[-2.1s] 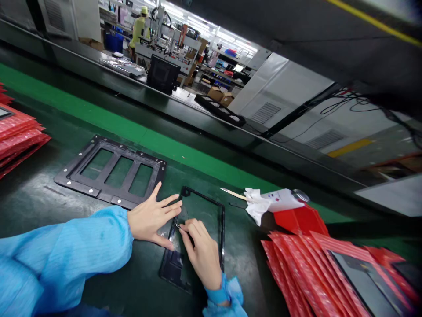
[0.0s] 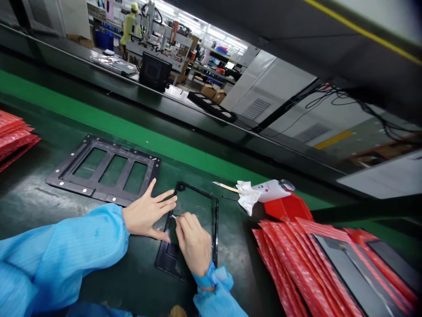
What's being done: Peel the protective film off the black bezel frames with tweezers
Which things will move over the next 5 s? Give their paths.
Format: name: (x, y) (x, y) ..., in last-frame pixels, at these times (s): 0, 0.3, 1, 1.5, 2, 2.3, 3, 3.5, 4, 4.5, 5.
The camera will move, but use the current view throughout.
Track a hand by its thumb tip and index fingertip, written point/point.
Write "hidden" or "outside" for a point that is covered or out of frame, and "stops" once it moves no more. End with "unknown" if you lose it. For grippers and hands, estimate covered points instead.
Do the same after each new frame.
left hand: (171, 241)/(180, 206) (171, 242)/(180, 205) (173, 212)/(169, 215) (172, 237)/(180, 204) stops
right hand: (180, 220)/(177, 226) (184, 217)/(181, 217) (178, 220)/(176, 220) (180, 219)/(177, 221) (179, 221)/(175, 225) stops

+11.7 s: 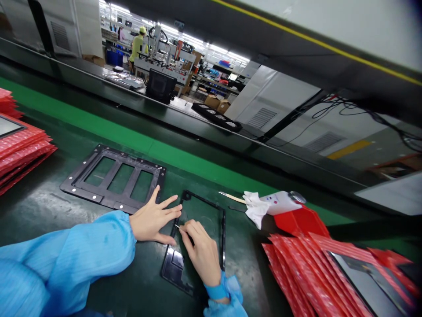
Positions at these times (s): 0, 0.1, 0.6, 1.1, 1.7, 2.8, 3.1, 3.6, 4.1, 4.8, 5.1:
right hand: (183, 228)/(181, 235) (184, 228)/(181, 235) (183, 228)/(181, 235) (184, 231)/(181, 236) (182, 235)/(179, 241) (183, 233)/(180, 238) (183, 234)/(180, 239) (183, 234)/(180, 240) (184, 234)/(180, 240) (182, 238)/(180, 245) (183, 234)/(180, 242)

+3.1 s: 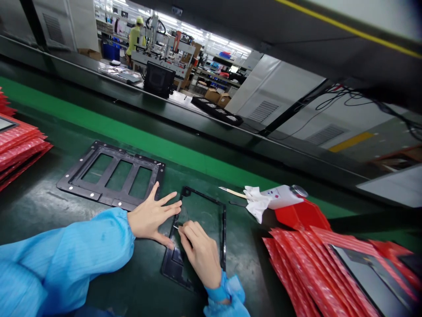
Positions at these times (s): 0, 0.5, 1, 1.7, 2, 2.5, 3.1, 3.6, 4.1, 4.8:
metal tweezers: (179, 228) (179, 230) (179, 227) (178, 232) (179, 229) (178, 235) (177, 239) (179, 231) (177, 239) (176, 241)
right hand: (183, 231)/(180, 236) (182, 231)/(180, 237) (184, 231)/(180, 237) (182, 235)/(180, 242) (183, 232)/(180, 239) (182, 234)/(179, 243) (180, 239)/(179, 248) (182, 236)/(181, 244) (180, 239)/(179, 247) (180, 240)/(179, 249)

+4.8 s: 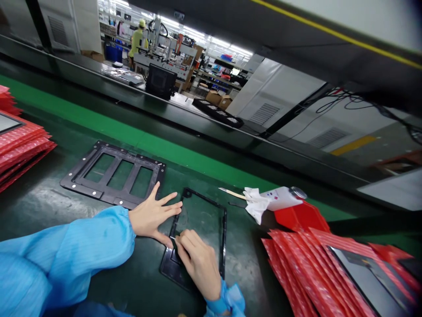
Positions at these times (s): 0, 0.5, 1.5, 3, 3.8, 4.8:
metal tweezers: (176, 239) (179, 235) (174, 245) (176, 238) (180, 229) (179, 234)
right hand: (180, 238)/(179, 247) (182, 236)/(179, 242) (176, 244)/(176, 251) (177, 237)/(179, 247) (184, 231)/(180, 234) (182, 234)/(178, 237)

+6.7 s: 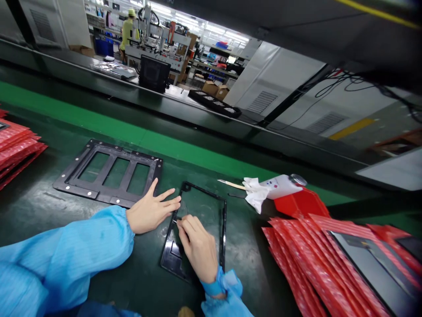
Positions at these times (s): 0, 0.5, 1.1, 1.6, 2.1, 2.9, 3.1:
left hand: (172, 213)/(183, 205) (173, 213)/(183, 205) (173, 214)/(183, 206) (173, 213)/(183, 206) (171, 213)/(182, 205) (165, 207)/(181, 205) (165, 208)/(180, 205)

